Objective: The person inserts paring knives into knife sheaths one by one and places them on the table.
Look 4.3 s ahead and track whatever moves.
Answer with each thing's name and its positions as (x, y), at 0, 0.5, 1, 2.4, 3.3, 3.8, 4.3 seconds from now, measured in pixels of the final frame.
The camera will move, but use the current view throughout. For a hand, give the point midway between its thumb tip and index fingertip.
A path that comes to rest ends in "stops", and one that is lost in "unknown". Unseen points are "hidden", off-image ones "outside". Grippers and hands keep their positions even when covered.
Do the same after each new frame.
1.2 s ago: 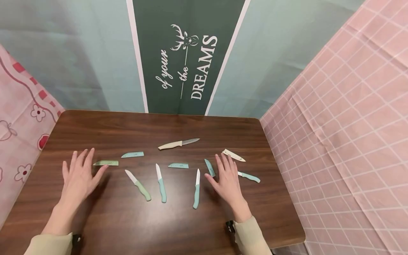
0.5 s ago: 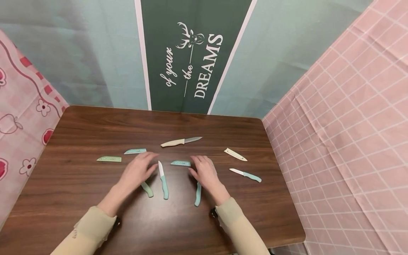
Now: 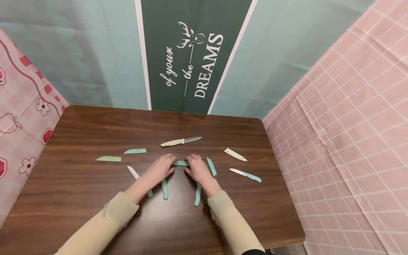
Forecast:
teal knife sheath: (181, 163) (181, 163) (181, 164) (182, 164) (179, 160) (176, 159) (173, 158)
left hand: (179, 166) (182, 165) (181, 163) (185, 166) (180, 160) (177, 159) (173, 159)
right hand: (188, 164) (189, 165) (188, 164) (189, 165) (198, 163) (207, 171) (206, 184)

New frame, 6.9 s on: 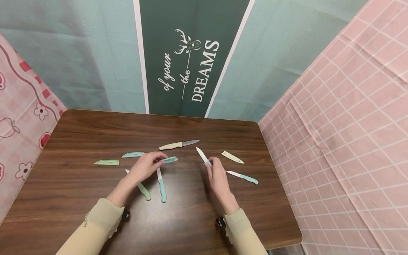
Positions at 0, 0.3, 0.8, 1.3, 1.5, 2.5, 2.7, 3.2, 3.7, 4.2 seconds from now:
teal-handled paring knife: (208, 164) (208, 162) (204, 163) (200, 164) stops
left hand: (168, 162) (169, 160) (170, 158) (171, 153) (172, 153) (174, 156) (173, 156) (172, 157) stops
right hand: (210, 164) (210, 162) (206, 164) (202, 166) (201, 166) (203, 167) stops

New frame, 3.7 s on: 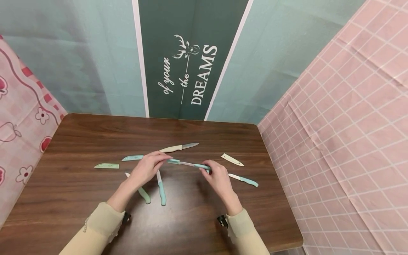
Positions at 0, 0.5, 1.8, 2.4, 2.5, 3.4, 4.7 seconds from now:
teal knife sheath: (171, 161) (170, 162) (175, 163) (177, 164) (177, 164) (178, 164) (182, 166)
left hand: (171, 161) (171, 162) (176, 162) (178, 163) (178, 163) (180, 164) (183, 166)

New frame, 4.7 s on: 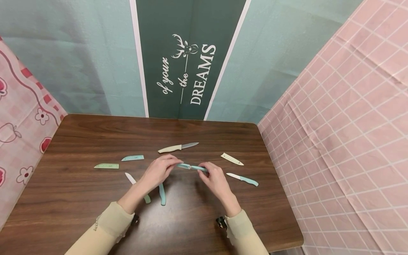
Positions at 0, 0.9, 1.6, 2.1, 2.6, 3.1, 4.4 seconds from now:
teal-handled paring knife: (196, 167) (193, 168) (193, 169) (192, 171) (191, 175) (189, 174) (188, 181)
left hand: (183, 165) (183, 166) (180, 165) (180, 163) (184, 158) (181, 157) (184, 165)
right hand: (202, 171) (200, 172) (199, 172) (198, 174) (195, 178) (193, 179) (191, 184)

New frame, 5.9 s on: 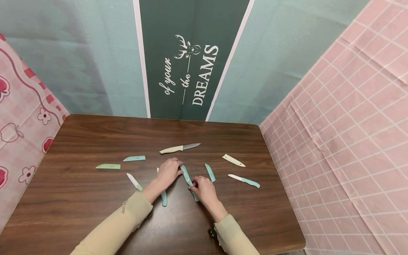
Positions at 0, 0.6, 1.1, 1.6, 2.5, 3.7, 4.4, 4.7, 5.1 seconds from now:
left hand: (186, 169) (187, 169) (189, 168) (189, 167) (205, 172) (213, 172) (209, 173) stops
right hand: (193, 187) (194, 187) (195, 186) (197, 185) (214, 176) (216, 177) (214, 179) stops

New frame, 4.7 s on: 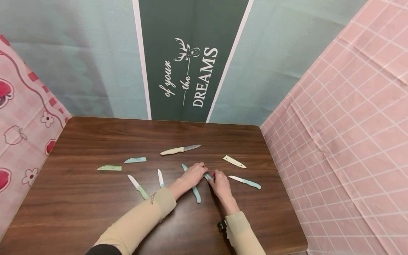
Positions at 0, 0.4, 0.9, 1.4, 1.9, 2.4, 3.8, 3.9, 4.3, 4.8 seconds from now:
teal knife sheath: (207, 176) (206, 176) (206, 175) (204, 173) (200, 172) (194, 170) (187, 167) stops
left hand: (209, 175) (207, 176) (208, 177) (207, 174) (202, 172) (196, 169) (189, 168) stops
right hand: (214, 181) (213, 181) (212, 179) (212, 176) (213, 176) (233, 175) (250, 185) stops

